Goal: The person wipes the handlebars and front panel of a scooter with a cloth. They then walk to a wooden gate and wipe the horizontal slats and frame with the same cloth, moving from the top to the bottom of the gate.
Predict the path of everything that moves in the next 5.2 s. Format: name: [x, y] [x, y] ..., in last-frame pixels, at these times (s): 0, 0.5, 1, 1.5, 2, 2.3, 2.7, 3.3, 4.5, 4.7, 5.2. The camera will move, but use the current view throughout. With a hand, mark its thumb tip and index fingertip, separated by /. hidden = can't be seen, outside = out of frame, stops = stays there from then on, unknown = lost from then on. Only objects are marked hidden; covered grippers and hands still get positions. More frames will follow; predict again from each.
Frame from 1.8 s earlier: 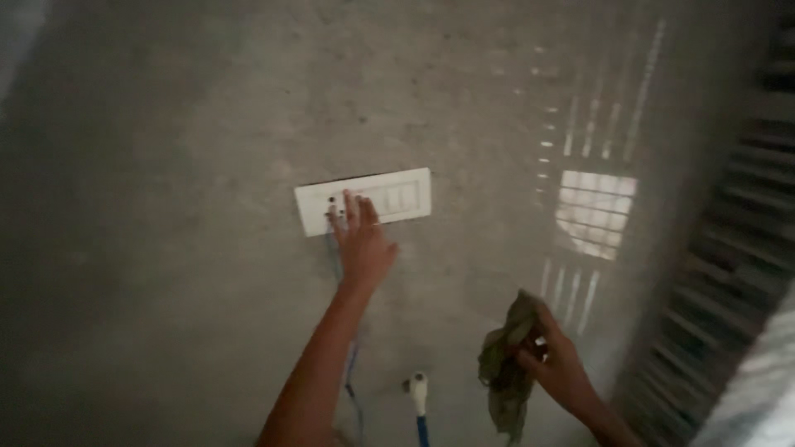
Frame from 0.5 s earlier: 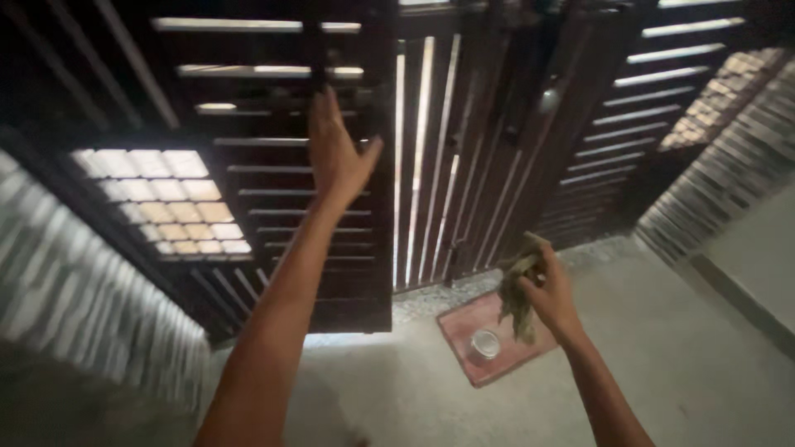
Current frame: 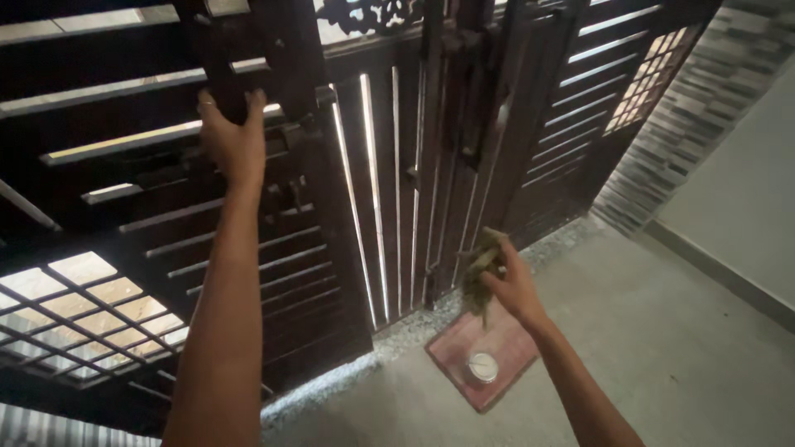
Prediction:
olive green cloth: [481, 273] [454, 244] [432, 225] [375, 329] outside outside outside outside outside outside outside
dark brown slatted gate door: [174, 205] [188, 212] [193, 251] [124, 394] outside outside outside outside outside outside outside
left hand: [260, 95]/[217, 85] [256, 89]/[227, 81] [237, 148]/[215, 151] outside unknown
right hand: [485, 274]/[488, 234] [461, 237]/[450, 202] [441, 224]/[427, 189] [376, 311]/[350, 279] outside outside outside outside outside outside outside

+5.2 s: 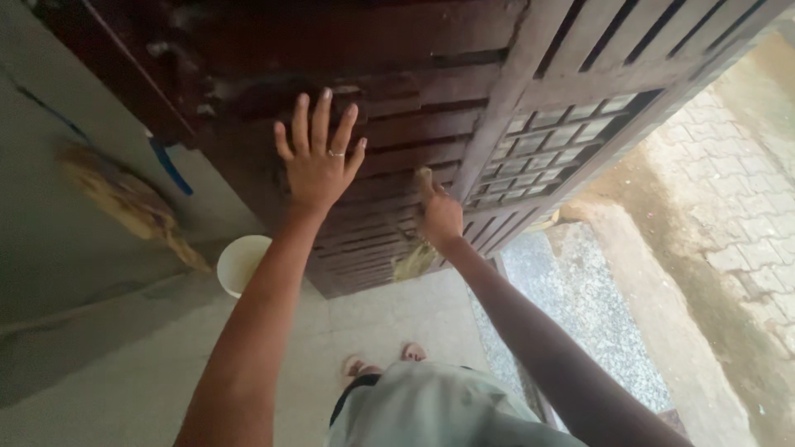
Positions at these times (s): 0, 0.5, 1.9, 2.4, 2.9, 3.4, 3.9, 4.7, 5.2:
olive green cloth: [416, 248] [408, 218] [400, 240] [357, 282] [375, 236] [351, 263] [388, 267] [448, 240] [412, 248]
left hand: [361, 138]/[352, 106] [349, 132]/[353, 102] [320, 144]/[339, 107] [324, 134]/[339, 103] [322, 134]/[341, 107] [323, 133]/[342, 107] [322, 132]/[343, 108] [329, 130]/[343, 105] [326, 125]/[344, 100]
right hand: [425, 204]/[431, 169] [394, 205]/[399, 177] [416, 202]/[419, 174] [373, 231]/[385, 203] [384, 228]/[386, 213] [359, 233]/[363, 215] [392, 223]/[391, 200] [417, 214]/[421, 189] [421, 220]/[424, 193]

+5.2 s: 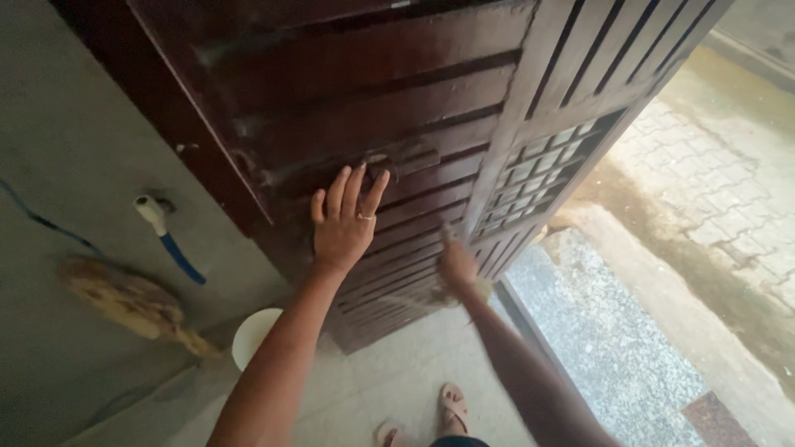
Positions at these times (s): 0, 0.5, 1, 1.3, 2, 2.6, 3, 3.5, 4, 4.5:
olive green cloth: [441, 288] [379, 313] [370, 326] [433, 270] [401, 240] [484, 244] [476, 223] [470, 231] [396, 251] [355, 280]
left hand: [365, 195]/[385, 171] [369, 202]/[385, 173] [369, 208]/[383, 178] [372, 207]/[387, 178] [367, 214]/[383, 181] [376, 210]/[390, 183] [371, 213]/[386, 184] [376, 211]/[389, 186] [371, 226]/[383, 190] [347, 262]/[318, 214]
right hand: [444, 260]/[440, 234] [398, 273]/[395, 248] [373, 293]/[374, 282] [434, 253]/[434, 229] [416, 163]/[419, 153] [483, 128]/[486, 132] [475, 130]/[485, 134] [482, 126]/[484, 127] [402, 160]/[404, 155] [325, 205]/[341, 204]

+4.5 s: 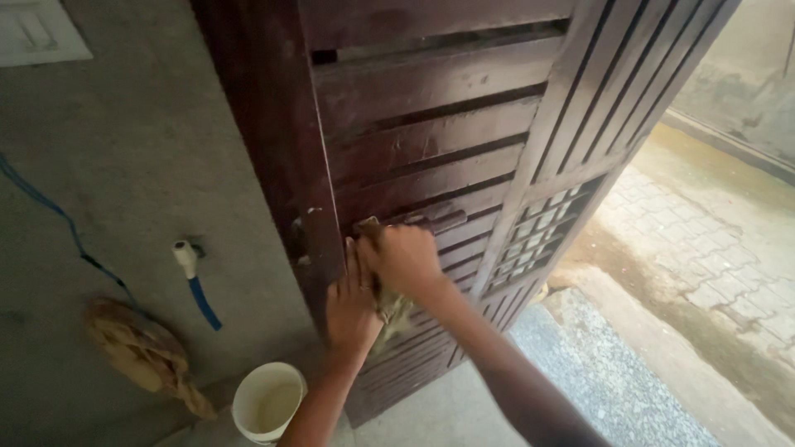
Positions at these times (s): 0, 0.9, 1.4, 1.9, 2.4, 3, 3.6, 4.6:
olive green cloth: [390, 304] [404, 325] [403, 325] [435, 305] [403, 289] [566, 232] [446, 286] [425, 262]
left hand: [378, 292]/[358, 247] [375, 310]/[367, 271] [362, 305]/[363, 264] [368, 292]/[363, 255] [377, 287]/[360, 255] [394, 276]/[368, 253] [383, 294]/[374, 261] [386, 306]/[375, 270]
right hand: [368, 238]/[379, 239] [376, 262]/[383, 267] [384, 241]/[374, 227] [438, 213]/[430, 190] [386, 215]/[382, 184] [450, 189]/[457, 189] [437, 198]/[432, 178] [427, 182]/[430, 152]

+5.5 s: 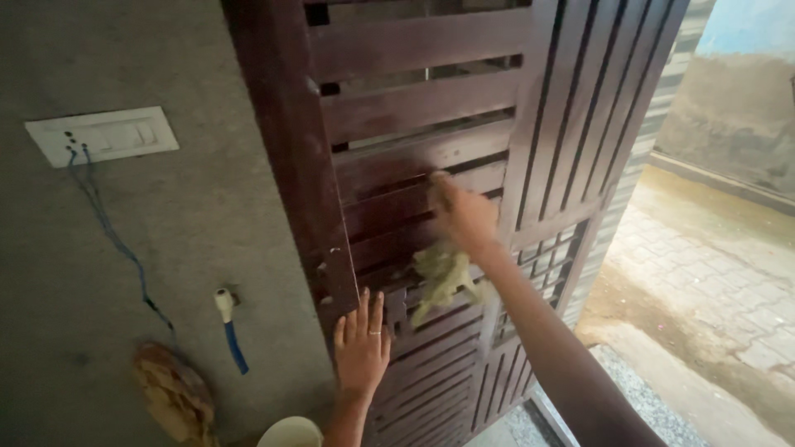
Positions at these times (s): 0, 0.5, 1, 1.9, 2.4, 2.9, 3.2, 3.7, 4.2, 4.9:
olive green cloth: [441, 271] [402, 319] [564, 408] [631, 414] [680, 397] [691, 384] [684, 376] [607, 365] [551, 329] [503, 354]
left hand: [387, 330]/[378, 295] [389, 336]/[378, 297] [382, 330]/[378, 296] [371, 344]/[368, 307] [376, 337]/[363, 294] [349, 325]/[342, 285] [361, 310]/[344, 266] [339, 308]/[330, 274] [342, 316]/[318, 296] [425, 404]/[405, 394]
right hand: [426, 203]/[426, 179] [386, 248]/[383, 222] [599, 383]/[602, 370] [654, 388]/[654, 366] [690, 385]/[701, 346] [670, 387]/[723, 347] [663, 378]/[694, 337] [634, 361]/[628, 333] [550, 347]/[551, 315] [495, 359]/[505, 338]

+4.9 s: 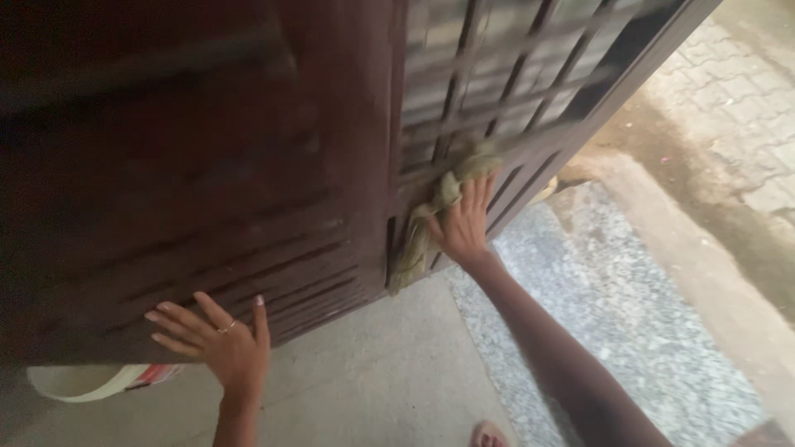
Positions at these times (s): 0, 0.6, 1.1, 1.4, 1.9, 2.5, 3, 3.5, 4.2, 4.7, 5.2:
olive green cloth: [437, 205] [410, 258] [401, 236] [401, 266] [415, 243] [432, 264] [446, 238] [449, 257] [501, 215] [479, 247] [419, 282]
left hand: [258, 304]/[189, 297] [255, 298]/[212, 299] [258, 294]/[212, 299] [258, 294]/[209, 303] [368, 273]/[352, 260] [372, 275]/[354, 259] [369, 277]/[354, 260] [369, 274]/[354, 258] [368, 273]/[350, 257] [368, 274]/[349, 258] [365, 265]/[349, 250]
right hand: [420, 213]/[446, 173] [391, 270]/[397, 242] [391, 228]/[407, 203] [384, 275]/[391, 254] [441, 189]/[467, 174] [421, 258]/[439, 239] [461, 196]/[496, 175] [452, 248]/[476, 234] [523, 171]/[553, 146] [483, 235]/[504, 219] [437, 263]/[423, 260]

